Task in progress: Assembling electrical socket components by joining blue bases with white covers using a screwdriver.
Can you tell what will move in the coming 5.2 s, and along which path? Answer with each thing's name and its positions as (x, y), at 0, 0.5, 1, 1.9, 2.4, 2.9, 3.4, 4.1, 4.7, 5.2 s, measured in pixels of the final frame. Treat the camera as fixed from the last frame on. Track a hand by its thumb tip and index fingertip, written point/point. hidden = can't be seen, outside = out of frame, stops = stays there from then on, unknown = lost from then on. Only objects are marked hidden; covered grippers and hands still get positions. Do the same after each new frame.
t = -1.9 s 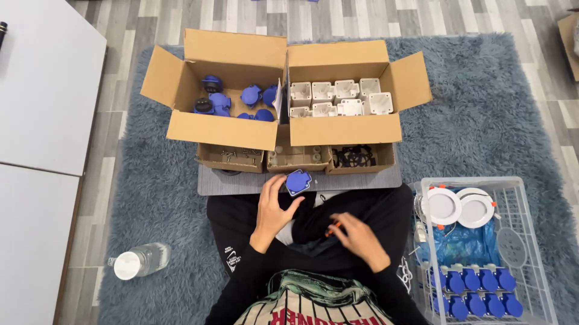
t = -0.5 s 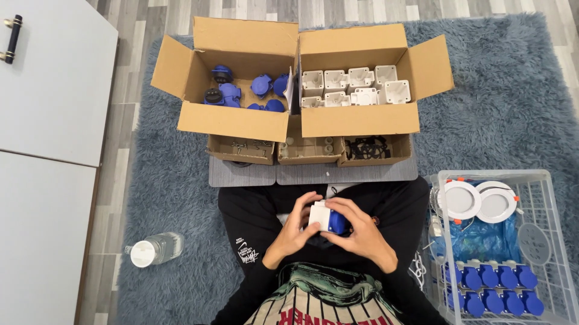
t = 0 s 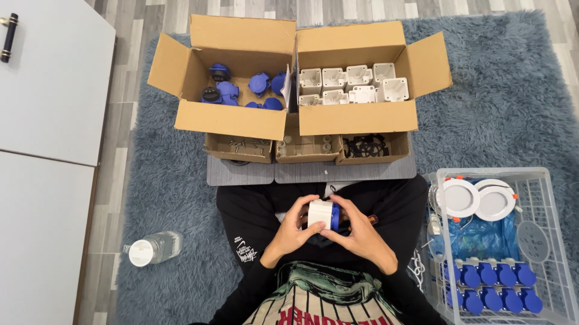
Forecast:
left hand: (324, 226)/(318, 197) (316, 215)/(321, 206) (328, 231)/(320, 191) (322, 224)/(321, 202) (322, 230)/(317, 195) (310, 219)/(319, 204) (324, 240)/(320, 204) (325, 233)/(322, 205) (323, 231)/(318, 199) (317, 222)/(319, 203)
right hand: (324, 234)/(330, 196) (323, 235)/(322, 209) (328, 226)/(334, 198) (329, 229)/(334, 194) (329, 231)/(332, 198) (325, 232)/(322, 207) (331, 225)/(331, 203) (334, 221)/(329, 200) (329, 226)/(331, 199) (323, 236)/(326, 199)

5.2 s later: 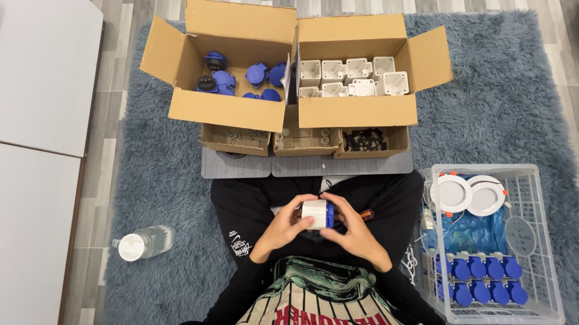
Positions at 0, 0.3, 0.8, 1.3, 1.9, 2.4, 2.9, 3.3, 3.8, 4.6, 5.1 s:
left hand: (312, 218)/(315, 199) (321, 231)/(316, 194) (312, 212)/(314, 200) (317, 220)/(313, 191) (315, 219)/(316, 200) (314, 220)/(313, 195) (318, 225)/(314, 203) (321, 229)/(316, 200) (308, 214)/(315, 201) (309, 212)/(316, 201) (325, 229)/(321, 203)
right hand: (318, 232)/(322, 195) (328, 217)/(328, 197) (320, 231)/(320, 197) (325, 225)/(328, 196) (324, 228)/(327, 198) (324, 225)/(327, 197) (327, 224)/(325, 194) (327, 220)/(326, 200) (321, 232)/(320, 207) (323, 232)/(323, 199) (334, 212)/(327, 193)

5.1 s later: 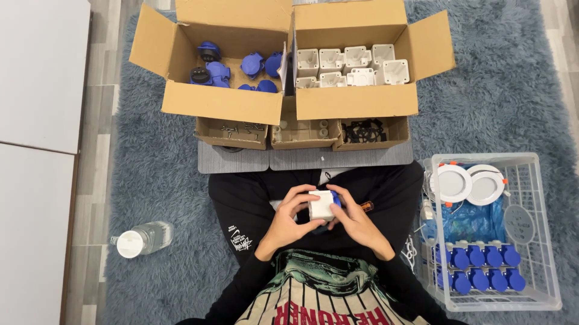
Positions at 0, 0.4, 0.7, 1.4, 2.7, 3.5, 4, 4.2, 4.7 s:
assembled blue and white socket: (324, 204) (374, 202) (486, 217) (443, 213) (446, 209) hidden hidden hidden hidden
orange-handled screwdriver: (365, 208) (358, 206) (354, 204) (350, 205) (351, 202) (347, 197) (349, 198) (349, 198) (342, 194)
left hand: (324, 222)/(319, 197) (332, 221)/(330, 198) (333, 221)/(336, 202) (337, 213)/(342, 207) (332, 213)/(337, 207) (330, 209)/(337, 204) (332, 209)/(339, 205) (331, 209)/(337, 205) (327, 206)/(332, 200)
right hand: (332, 205)/(326, 186) (374, 214)/(383, 189) (480, 226)/(509, 210) (441, 217)/(447, 204) (439, 211)/(441, 203) (432, 200)/(436, 189) (431, 202)/(434, 192) (431, 198)/(438, 188) (431, 202)/(434, 201)

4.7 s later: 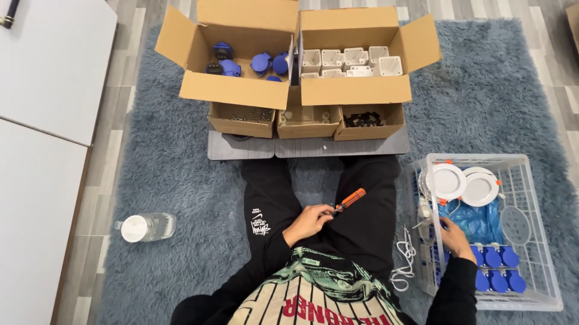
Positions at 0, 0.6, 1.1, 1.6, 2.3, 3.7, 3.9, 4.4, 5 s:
orange-handled screwdriver: (345, 204) (346, 212) (388, 212) (392, 231) (389, 232) (401, 242) (400, 227) (345, 220) (316, 201)
left hand: (331, 216)/(336, 211) (326, 214)/(329, 211) (267, 194)/(260, 183) (245, 225)/(225, 217) (248, 230)/(233, 220) (247, 211)/(239, 208) (285, 177)/(273, 170) (294, 140)/(289, 144) (289, 144)/(284, 153)
right hand: (430, 219)/(433, 220) (392, 210)/(401, 189) (385, 209)/(389, 218) (392, 224)/(401, 224) (390, 233)/(403, 230) (396, 237)/(401, 239) (392, 224)/(395, 226) (350, 216)/(361, 219) (320, 203)/(331, 193)

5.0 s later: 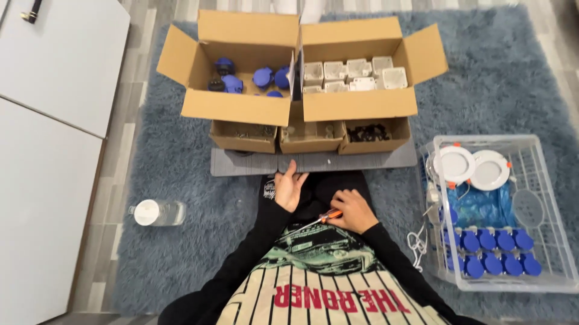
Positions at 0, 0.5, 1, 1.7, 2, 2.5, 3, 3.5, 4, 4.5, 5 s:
blue socket base with black core: (263, 78) (263, 78) (263, 80) (257, 86) (256, 87) (252, 76) (301, 172) (303, 171) (304, 175) stops
left hand: (293, 161)/(288, 168) (292, 173)/(296, 181) (271, 84)/(265, 69) (257, 90)/(255, 75) (257, 90)/(256, 80) (257, 78)/(252, 68) (307, 184)/(302, 176) (308, 183)/(307, 181) (316, 187)/(308, 178) stops
right hand: (325, 220)/(336, 210) (322, 219)/(333, 211) (321, 218)/(330, 211) (320, 217)/(330, 212) (320, 216)/(330, 211) (321, 216)/(328, 210) (327, 214)/(330, 208) (370, 148)/(370, 138) (355, 135)/(370, 145) (342, 129)/(357, 129) (370, 138)/(369, 129)

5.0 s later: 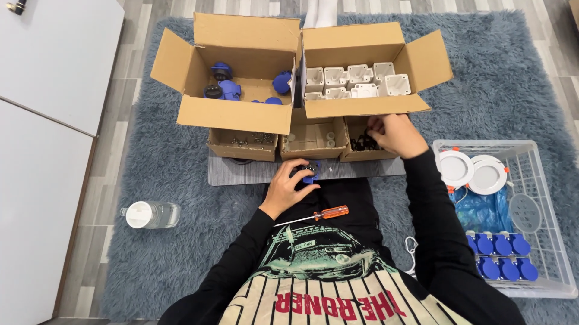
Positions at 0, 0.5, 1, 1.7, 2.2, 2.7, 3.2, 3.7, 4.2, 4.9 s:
black rubber gasket: (373, 129) (380, 145) (330, 184) (323, 186) (326, 184) (324, 185) (321, 177) (317, 171) stops
left hand: (318, 184)/(312, 173) (318, 182)/(312, 171) (322, 196)/(315, 176) (320, 187)/(320, 180) (316, 186)/(318, 185) (315, 186)/(316, 186) (311, 178)/(313, 179) (310, 176)/(312, 176) (310, 176)/(313, 176) (311, 180)/(312, 182)
right hand: (371, 136)/(371, 127) (383, 149)/(384, 140) (343, 181)/(340, 174) (329, 188)/(328, 186) (333, 187)/(334, 184) (332, 185)/(332, 183) (329, 178)/(328, 176) (327, 172)/(325, 170) (325, 172)/(323, 171) (328, 178)/(325, 178)

